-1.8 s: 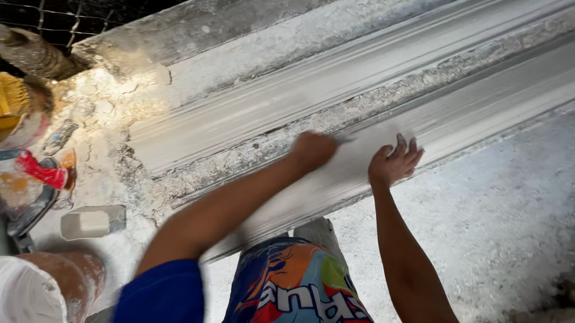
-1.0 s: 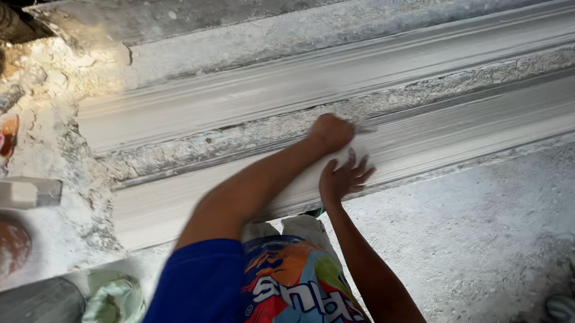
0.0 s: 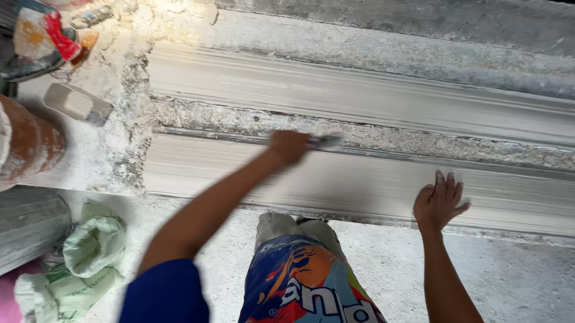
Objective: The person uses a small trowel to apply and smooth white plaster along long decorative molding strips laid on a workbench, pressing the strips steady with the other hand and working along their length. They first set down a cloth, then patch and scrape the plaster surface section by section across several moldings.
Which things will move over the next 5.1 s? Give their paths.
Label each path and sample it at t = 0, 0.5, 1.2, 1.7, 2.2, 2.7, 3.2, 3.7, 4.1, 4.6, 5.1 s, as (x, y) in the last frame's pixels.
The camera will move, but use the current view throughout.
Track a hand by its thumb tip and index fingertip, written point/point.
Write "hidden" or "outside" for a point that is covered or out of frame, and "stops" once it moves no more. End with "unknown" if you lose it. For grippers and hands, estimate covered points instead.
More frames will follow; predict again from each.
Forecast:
small metal trowel: (321, 141) (360, 149) (402, 154) (383, 154) (478, 172) (388, 159) (354, 169) (372, 216) (375, 153) (317, 138) (364, 153)
left hand: (310, 148)/(302, 144) (346, 155)/(341, 155) (392, 159)/(383, 155) (372, 157)/(373, 152) (458, 172)/(452, 167) (379, 161)/(379, 157) (360, 190)/(350, 182) (378, 235)/(366, 225) (370, 171)/(361, 161) (317, 147)/(313, 134) (364, 157)/(348, 150)
right hand: (431, 181)/(439, 168) (432, 184)/(443, 171) (427, 186)/(444, 178) (500, 193)/(519, 185) (519, 196)/(526, 184) (523, 196)/(530, 184) (447, 162)/(443, 152) (459, 175)/(453, 165) (524, 184)/(533, 171) (540, 205)/(549, 197) (544, 204)/(554, 196)

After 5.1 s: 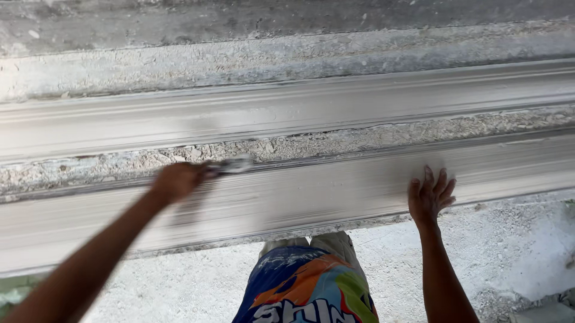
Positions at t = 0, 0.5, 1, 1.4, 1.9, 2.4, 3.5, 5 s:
small metal trowel: (225, 168) (349, 154) (391, 159) (330, 161) (466, 145) (325, 151) (475, 135) (523, 136)
left hand: (218, 173)/(212, 168) (342, 160)/(338, 154) (375, 165)/(370, 165) (308, 165)/(321, 156) (440, 149)/(433, 149) (327, 157)/(318, 150) (456, 144)/(448, 144) (511, 143)/(501, 140)
right hand: (414, 176)/(427, 164) (414, 174)/(429, 162) (408, 178)/(424, 165) (403, 182)/(418, 167) (391, 188)/(411, 168) (464, 169)/(488, 151) (477, 167)/(503, 148) (568, 150)/outside

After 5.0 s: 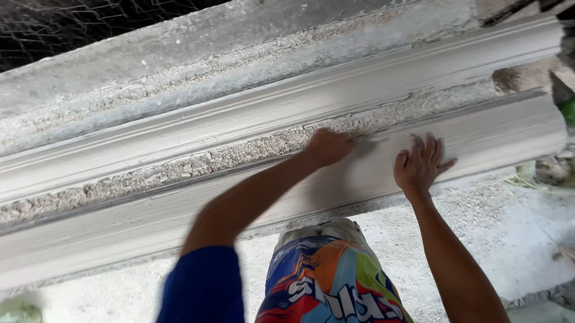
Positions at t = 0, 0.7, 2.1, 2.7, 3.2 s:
small metal trowel: (358, 139) (328, 149) (266, 166) (398, 130) (461, 115)
left hand: (345, 148)/(342, 145) (313, 153)/(313, 150) (248, 174)/(262, 163) (384, 137)/(378, 133) (441, 122)/(436, 120)
right hand: (404, 148)/(412, 130) (407, 149)/(416, 131) (400, 151)/(410, 135) (514, 118)/(539, 111) (548, 106)/(534, 120)

